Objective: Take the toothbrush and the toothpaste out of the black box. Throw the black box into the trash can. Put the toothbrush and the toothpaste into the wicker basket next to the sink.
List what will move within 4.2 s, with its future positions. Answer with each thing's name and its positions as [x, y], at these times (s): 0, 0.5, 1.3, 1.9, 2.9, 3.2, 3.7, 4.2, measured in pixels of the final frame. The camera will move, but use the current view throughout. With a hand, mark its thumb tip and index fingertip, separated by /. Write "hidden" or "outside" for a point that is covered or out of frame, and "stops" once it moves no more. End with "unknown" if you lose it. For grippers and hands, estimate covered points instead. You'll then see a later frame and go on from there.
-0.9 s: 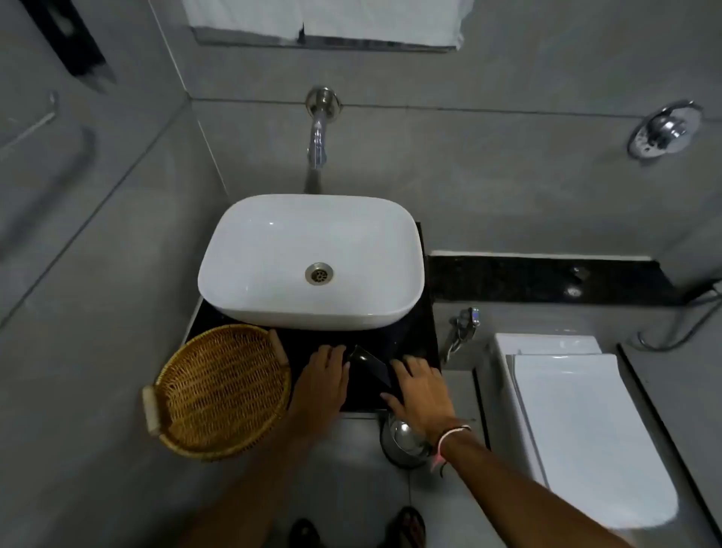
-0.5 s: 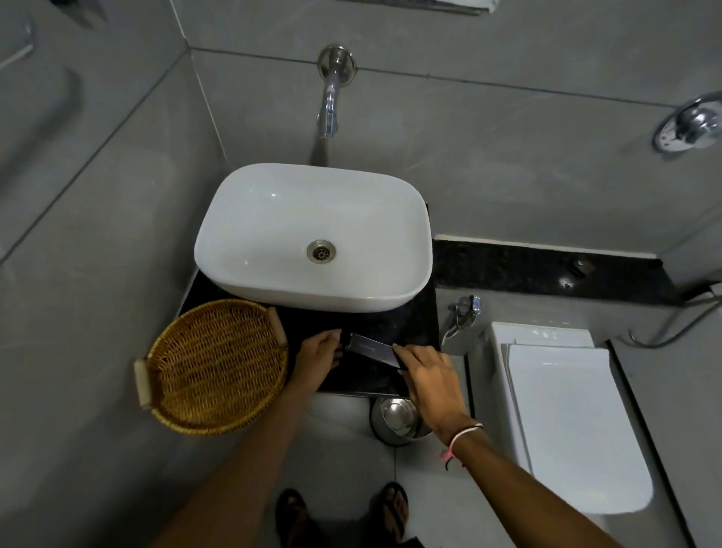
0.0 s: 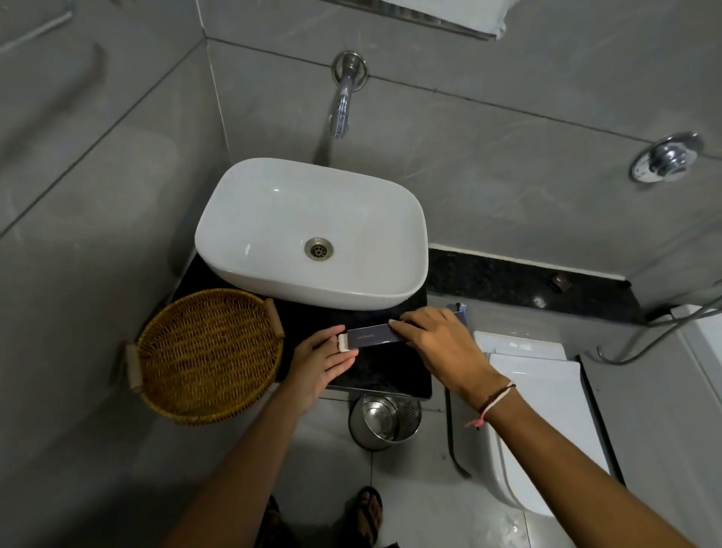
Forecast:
small black box: [375, 336] [369, 333] [470, 428] [410, 407] [427, 407] hidden hidden hidden
white toothbrush: hidden hidden [409, 346] [420, 335] [398, 329] [306, 332] [216, 328] [213, 322]
small toothpaste tube with red cap: hidden [332, 349] [383, 338] [399, 334] [372, 314] [249, 289] [185, 341] [197, 339]
left hand: [337, 340]/[345, 329] [331, 341]/[340, 337] [385, 346]/[386, 333] [400, 338]/[401, 324] [376, 322]/[378, 310] [254, 294]/[254, 285] [186, 345]/[179, 334] [191, 326]/[189, 332]
right hand: [413, 346]/[395, 319] [409, 335]/[386, 314] [482, 458]/[483, 443] [424, 440]/[428, 408] [420, 332]/[414, 331] [343, 348]/[341, 348] [226, 355]/[228, 354] [227, 347]/[226, 339]

